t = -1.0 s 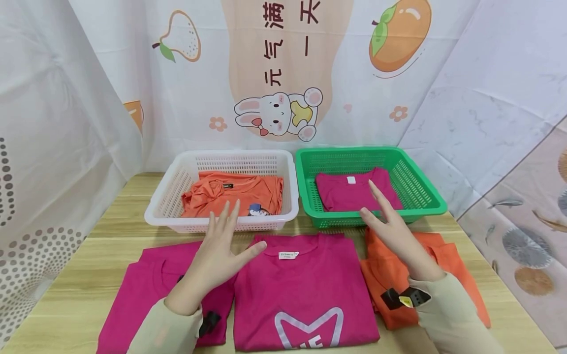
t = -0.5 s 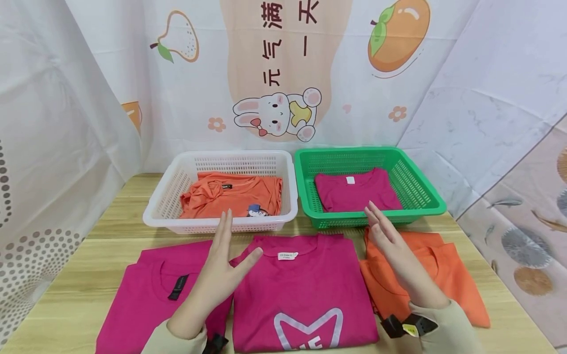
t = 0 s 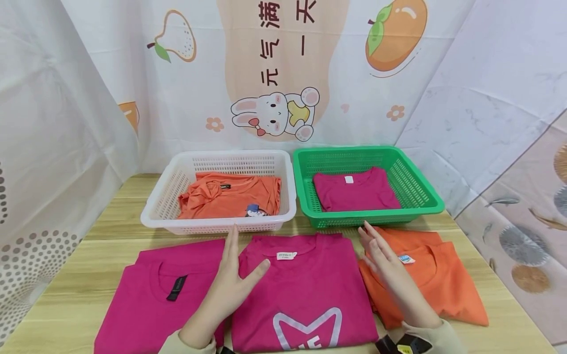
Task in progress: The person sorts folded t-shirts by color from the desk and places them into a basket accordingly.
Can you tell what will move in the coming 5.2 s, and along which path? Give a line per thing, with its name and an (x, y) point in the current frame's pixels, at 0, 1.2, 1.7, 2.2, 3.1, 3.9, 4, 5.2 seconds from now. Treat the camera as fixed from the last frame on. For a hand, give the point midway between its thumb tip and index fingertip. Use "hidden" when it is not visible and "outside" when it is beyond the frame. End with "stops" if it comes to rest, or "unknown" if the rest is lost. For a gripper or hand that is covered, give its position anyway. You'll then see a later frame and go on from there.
magenta t-shirt with white star print: (302, 292) (301, 293) (300, 295) (303, 293) (309, 291) (317, 277) (319, 275) (349, 210)
left hand: (248, 242) (249, 253) (255, 269) (263, 256) (262, 262) (264, 242) (265, 240) (299, 183)
right hand: (366, 231) (351, 252) (339, 264) (341, 263) (346, 255) (368, 236) (371, 233) (398, 176)

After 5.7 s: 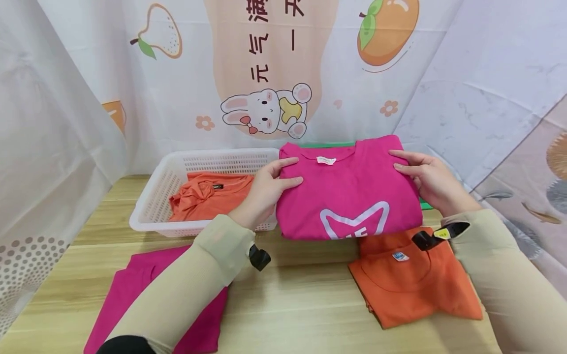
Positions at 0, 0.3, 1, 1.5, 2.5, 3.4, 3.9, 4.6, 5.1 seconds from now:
magenta t-shirt with white star print: (348, 191) (353, 182) (352, 172) (357, 172) (357, 178) (352, 188) stops
left hand: (299, 167) (303, 161) (304, 152) (311, 152) (305, 155) (310, 160) (317, 175) (339, 204) (346, 226)
right hand: (391, 155) (393, 145) (392, 136) (397, 137) (395, 144) (414, 148) (418, 163) (454, 183) (483, 205)

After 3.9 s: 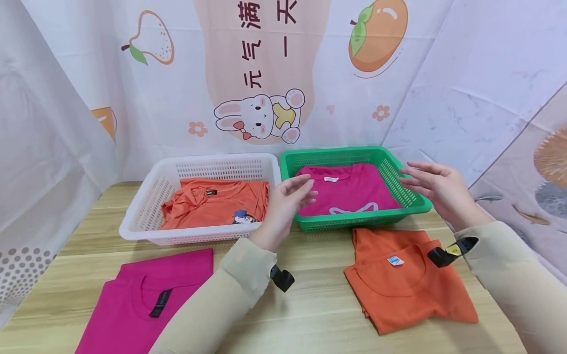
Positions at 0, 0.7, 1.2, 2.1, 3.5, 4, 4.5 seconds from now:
orange t-shirt with blue-white label: (408, 279) (408, 279) (408, 279) (408, 279) (400, 292) (397, 297) (382, 295)
left hand: (311, 179) (333, 208) (341, 230) (356, 262) (373, 282) (368, 286) (355, 275)
right hand: (410, 166) (446, 186) (474, 207) (451, 244) (430, 263) unknown

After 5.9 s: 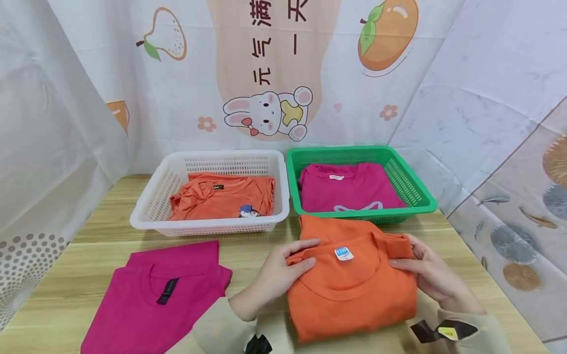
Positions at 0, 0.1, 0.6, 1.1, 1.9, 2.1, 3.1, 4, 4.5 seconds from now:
orange t-shirt with blue-white label: (352, 279) (349, 277) (329, 258) (308, 232) (279, 196) (271, 189) (235, 176) (221, 182) (221, 188)
left hand: (318, 252) (315, 250) (293, 229) (270, 201) (241, 167) (234, 161) (204, 152) (191, 160) (193, 168)
right hand: (390, 253) (387, 250) (370, 228) (349, 198) (317, 161) (310, 157) (272, 152) (255, 165) (257, 173)

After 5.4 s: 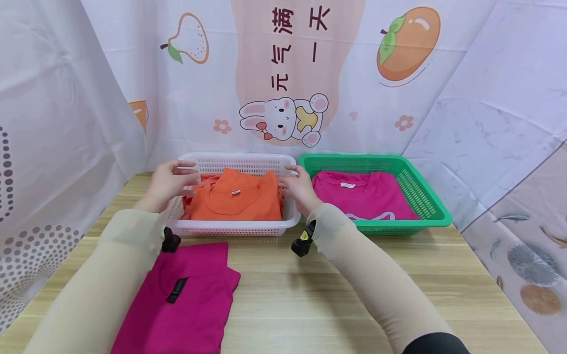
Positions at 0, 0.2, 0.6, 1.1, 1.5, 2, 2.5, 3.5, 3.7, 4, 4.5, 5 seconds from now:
plain magenta t-shirt with black label: (180, 300) (180, 300) (180, 300) (180, 300) (180, 300) (180, 300) (180, 300) (195, 297) (192, 297) (195, 297) (209, 297) (232, 300)
left hand: (193, 168) (192, 167) (185, 167) (164, 187) (146, 217) (134, 258) (131, 269) (128, 274) (130, 276) (139, 274) (157, 281) (180, 287)
right hand: (280, 171) (278, 170) (274, 173) (264, 191) (253, 220) (244, 257) (247, 275) (247, 279) (247, 277) (246, 277) (246, 275) (245, 280)

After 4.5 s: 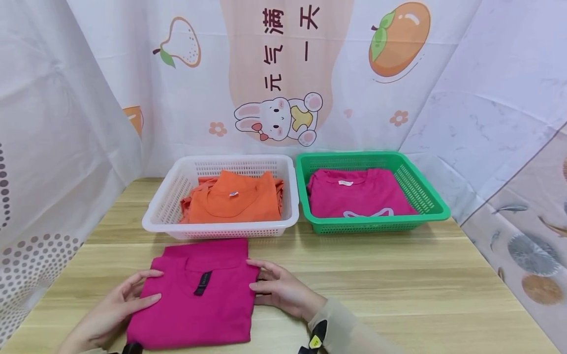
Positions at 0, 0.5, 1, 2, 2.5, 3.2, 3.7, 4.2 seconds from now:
plain magenta t-shirt with black label: (196, 295) (216, 297) (228, 292) (297, 254) (337, 218) (365, 202) (369, 194) hidden
left hand: (157, 285) (179, 290) (186, 284) (242, 240) (277, 202) (311, 187) (325, 180) unknown
right hand: (245, 276) (244, 281) (261, 281) (336, 233) (378, 194) (409, 182) (407, 175) unknown

